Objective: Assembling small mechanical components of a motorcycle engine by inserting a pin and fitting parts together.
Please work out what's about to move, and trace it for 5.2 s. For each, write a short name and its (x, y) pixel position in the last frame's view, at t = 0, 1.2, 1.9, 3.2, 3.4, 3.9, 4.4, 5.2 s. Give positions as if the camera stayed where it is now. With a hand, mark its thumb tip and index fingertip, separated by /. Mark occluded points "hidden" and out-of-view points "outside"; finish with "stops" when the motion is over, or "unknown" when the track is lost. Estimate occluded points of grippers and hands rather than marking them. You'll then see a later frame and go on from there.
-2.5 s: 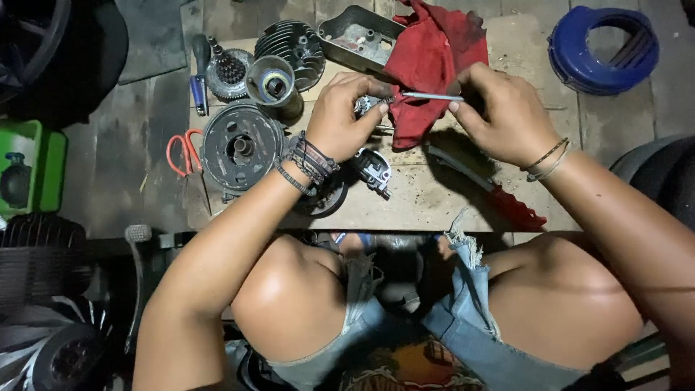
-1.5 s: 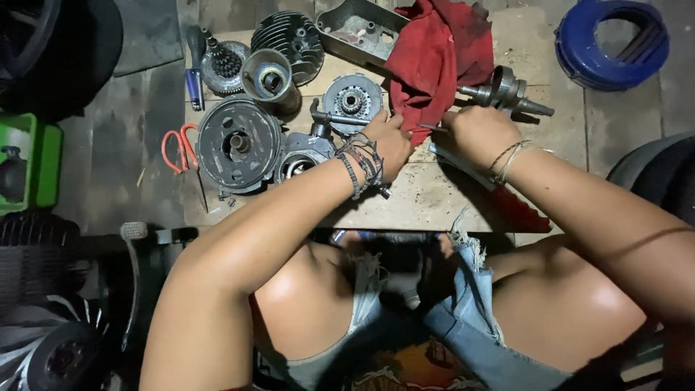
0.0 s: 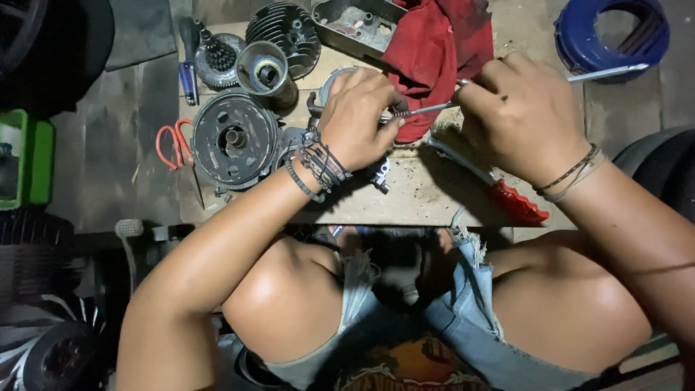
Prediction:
thin silver metal rod (screwdriver shaft): (443, 106) (458, 101) (457, 87) (448, 90) (444, 95) (445, 97) (450, 94) (459, 87)
small dark coil spring: (400, 113) (396, 98) (394, 96) (405, 84) (408, 85) (402, 82) (414, 92) (412, 93)
left hand: (403, 118)/(400, 110) (394, 102)/(392, 90) (392, 100)/(392, 87) (401, 88)/(399, 81) (402, 91)/(408, 81) (395, 89)/(401, 76) (407, 99)/(411, 86) (401, 95)/(409, 93)
right hand: (470, 101)/(474, 99) (482, 112)/(488, 89) (486, 83)/(511, 90) (463, 102)/(460, 102) (459, 107)/(456, 104) (459, 108)/(455, 102) (463, 107)/(460, 103) (472, 93)/(473, 87)

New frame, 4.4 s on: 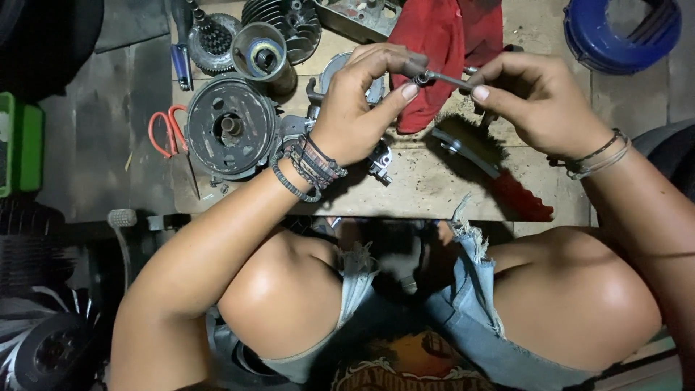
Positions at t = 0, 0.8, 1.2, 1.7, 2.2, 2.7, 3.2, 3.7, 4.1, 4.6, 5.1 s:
thin silver metal rod (screwdriver shaft): (458, 83) (469, 75) (468, 84) (482, 80) (463, 92) (470, 83) (457, 89) (458, 97) (445, 103) (483, 58) (450, 85)
small dark coil spring: (422, 79) (421, 81) (419, 90) (416, 93) (417, 100) (406, 88) (405, 87) (414, 99) (417, 104) (394, 79) (405, 77)
left hand: (415, 87)/(419, 73) (409, 82)/(417, 80) (414, 93)/(418, 90) (414, 97)/(415, 86) (417, 104)/(418, 93) (407, 93)/(405, 82) (407, 92)/(404, 79) (415, 103)/(419, 68) (408, 108)/(423, 76) (402, 80)/(393, 76) (397, 79)/(401, 54)
right hand: (472, 96)/(468, 92) (482, 81)/(483, 75) (482, 86)/(483, 75) (502, 76)/(503, 95) (475, 91)/(495, 83) (487, 89)/(495, 76) (483, 85)/(502, 93) (478, 96)/(482, 94) (462, 101)/(478, 115) (505, 61)/(509, 74) (470, 96)/(473, 88)

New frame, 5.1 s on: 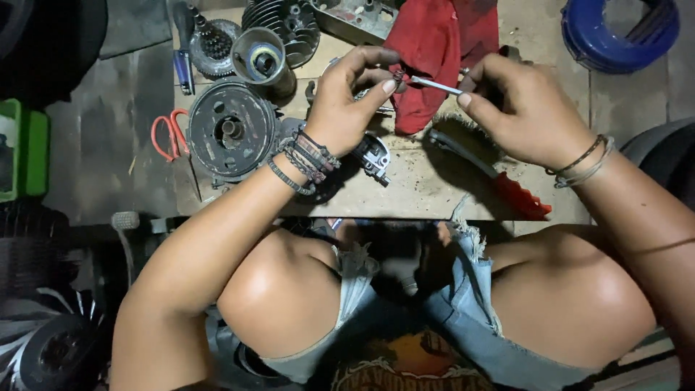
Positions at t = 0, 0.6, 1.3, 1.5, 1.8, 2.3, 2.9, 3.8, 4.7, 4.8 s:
thin silver metal rod (screwdriver shaft): (445, 88) (441, 89) (436, 94) (441, 88) (443, 89) (443, 89) (424, 105) (433, 93) (436, 97) (433, 100)
small dark coil spring: (400, 80) (404, 84) (388, 75) (396, 80) (403, 79) (403, 79) (396, 91) (398, 91) (396, 92) (396, 97)
left hand: (392, 83)/(396, 59) (399, 86)/(406, 70) (385, 82)/(385, 48) (395, 88)/(392, 42) (400, 89)/(396, 43) (399, 88)/(395, 43) (395, 98)/(391, 55) (401, 100)/(395, 54) (409, 100)/(392, 43) (408, 104)/(395, 50)
right hand: (465, 98)/(468, 91) (460, 95)/(469, 107) (457, 101)/(477, 103) (461, 98)/(479, 99) (464, 97)/(479, 103) (462, 98)/(472, 98) (439, 113)/(444, 116) (446, 101)/(451, 110) (455, 105)/(459, 108) (453, 108)/(458, 110)

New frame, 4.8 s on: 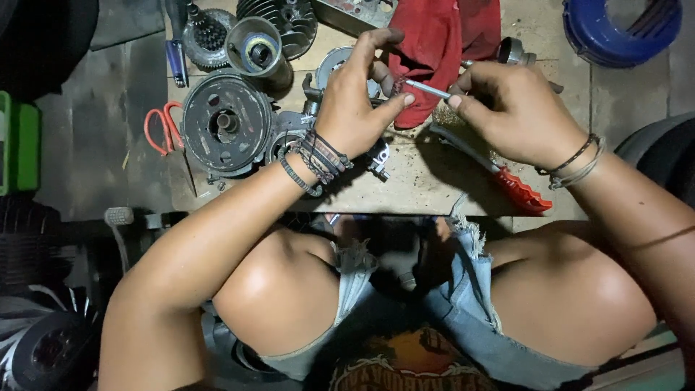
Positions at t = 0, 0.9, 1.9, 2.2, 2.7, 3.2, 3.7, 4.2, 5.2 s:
thin silver metal rod (screwdriver shaft): (435, 91) (441, 84) (439, 91) (437, 96) (433, 103) (436, 102) (455, 84) (444, 96) (449, 82)
small dark coil spring: (397, 88) (400, 78) (400, 88) (400, 96) (392, 95) (397, 105) (392, 106) (396, 102) (398, 87)
left hand: (409, 96)/(397, 39) (408, 88)/(395, 50) (417, 100)/(400, 51) (420, 105)/(409, 58) (411, 106)/(407, 66) (421, 116)/(415, 72) (415, 124)/(410, 85) (421, 117)/(395, 103) (409, 96)/(388, 84)
right hand: (455, 100)/(460, 102) (460, 95)/(468, 95) (460, 98)/(464, 93) (458, 103)/(461, 99) (453, 106)/(454, 108) (458, 105)/(457, 106) (471, 91)/(473, 98) (460, 100)/(461, 109) (467, 89)/(471, 83)

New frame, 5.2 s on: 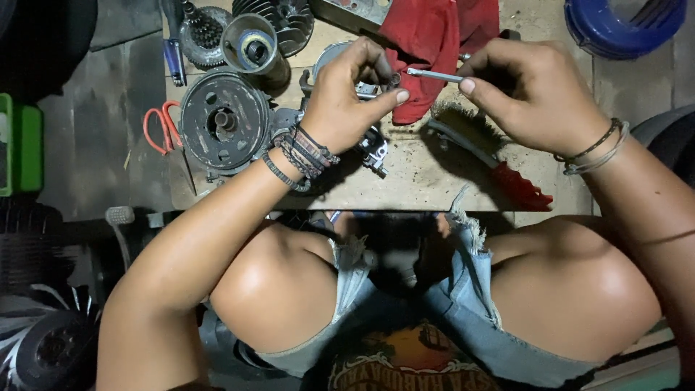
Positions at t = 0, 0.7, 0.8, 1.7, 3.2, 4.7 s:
left hand: (405, 91)/(383, 79) (405, 98)/(395, 88) (404, 98)/(396, 90) (402, 95)/(390, 85) (400, 84)/(404, 75) (408, 86)/(404, 69)
right hand: (464, 83)/(468, 76) (467, 70)/(483, 61) (463, 67)/(486, 67) (468, 89)/(478, 83) (465, 86)/(465, 76) (459, 81)/(460, 75)

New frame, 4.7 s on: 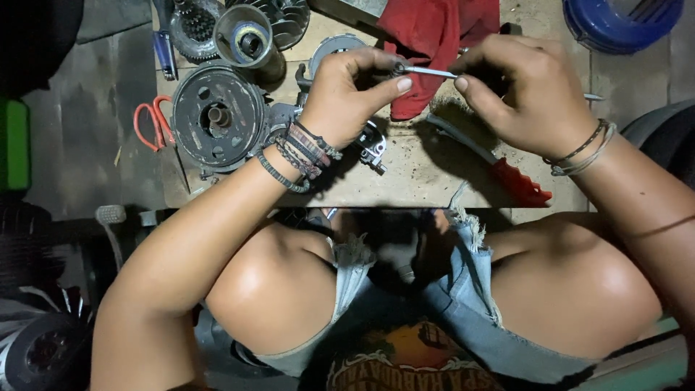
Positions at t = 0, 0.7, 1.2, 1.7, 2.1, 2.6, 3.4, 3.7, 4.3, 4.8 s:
small dark coil spring: (400, 68) (399, 66) (398, 68) (400, 64) (396, 70) (396, 63) (397, 65) (396, 65) (397, 66) (370, 59)
left hand: (410, 82)/(405, 65) (402, 81)/(400, 66) (404, 85)/(396, 70) (398, 76)/(399, 60) (401, 84)/(393, 69) (396, 75)/(398, 62) (392, 75)/(399, 52) (397, 77)/(393, 63) (396, 77)/(394, 63) (376, 72)/(359, 69)

